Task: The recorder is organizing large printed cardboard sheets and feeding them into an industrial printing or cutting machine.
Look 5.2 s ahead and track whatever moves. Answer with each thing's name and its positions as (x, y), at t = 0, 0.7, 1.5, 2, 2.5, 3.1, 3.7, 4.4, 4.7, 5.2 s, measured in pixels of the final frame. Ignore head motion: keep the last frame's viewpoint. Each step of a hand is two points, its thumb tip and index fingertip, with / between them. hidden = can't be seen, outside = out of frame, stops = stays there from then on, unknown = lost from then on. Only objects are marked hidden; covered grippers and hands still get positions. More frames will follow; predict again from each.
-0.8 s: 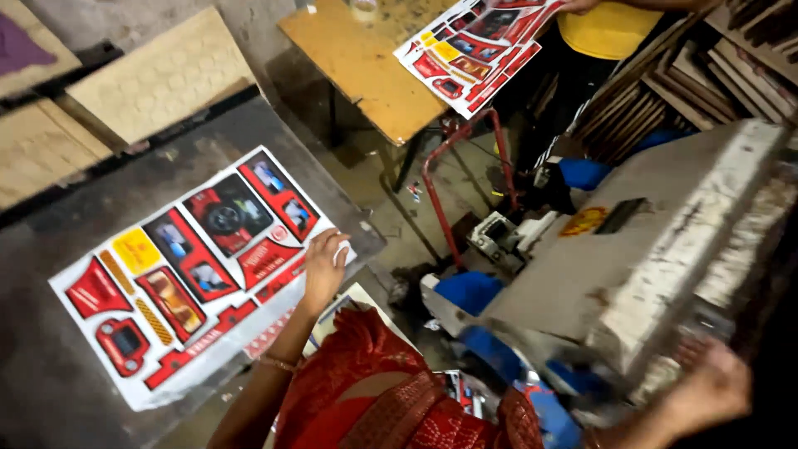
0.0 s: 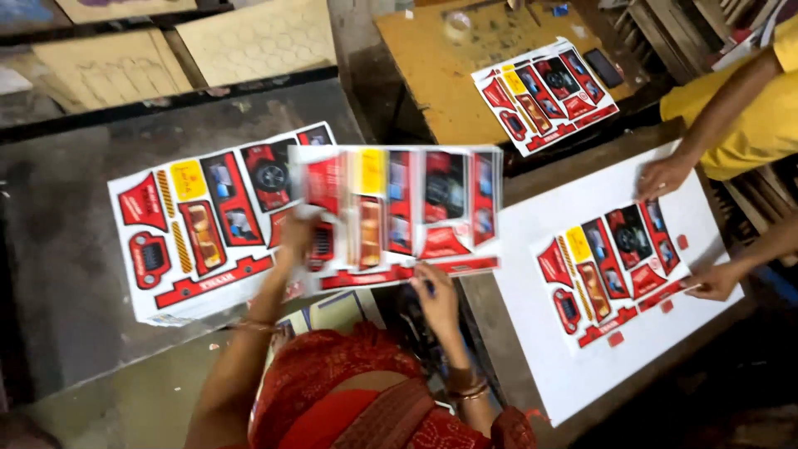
red car-print sheet: (397, 215) (262, 226) (229, 228) (229, 228) (229, 228) hidden hidden hidden hidden hidden
red car-print sheet: (611, 266) hidden hidden (657, 331) (357, 221) (232, 202) (234, 202) (252, 209) (252, 209) hidden
red car-print sheet: (545, 95) (545, 95) (545, 95) (545, 95) (545, 95) hidden hidden (671, 338) (496, 252) (242, 216)
left hand: (318, 217)/(307, 218) (152, 193)/(140, 180) (300, 213)/(298, 199) (441, 303)/(447, 289) (276, 227)/(278, 220) (149, 188)/(131, 173) (176, 180)/(161, 165) (434, 268)/(435, 253) (425, 262)/(428, 256) (166, 222)/(165, 224)
right hand: (411, 278)/(416, 262) (365, 258)/(385, 210) (518, 314)/(516, 312) (603, 326)/(616, 342) (393, 270)/(398, 254) (346, 262)/(366, 206) (374, 267)/(393, 249) (659, 343)/(668, 348) (436, 273)/(459, 266) (338, 235)/(345, 217)

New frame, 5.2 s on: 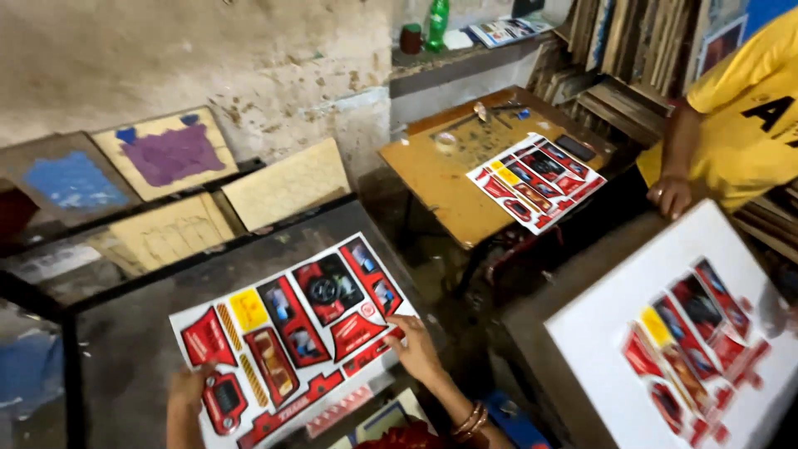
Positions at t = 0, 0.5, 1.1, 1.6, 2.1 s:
red car-print sheet: (297, 339) (298, 322) (291, 323) stops
red car-print sheet: (692, 349) (692, 349) (692, 349) (692, 349) (505, 313)
left hand: (220, 358)/(219, 359) (211, 318)/(208, 310) (271, 306)/(263, 290) (462, 331)/(463, 319) (417, 321)/(413, 328)
right hand: (387, 340)/(390, 321) (404, 357)/(412, 303) (462, 358)/(469, 350) outside (452, 363)/(460, 339)

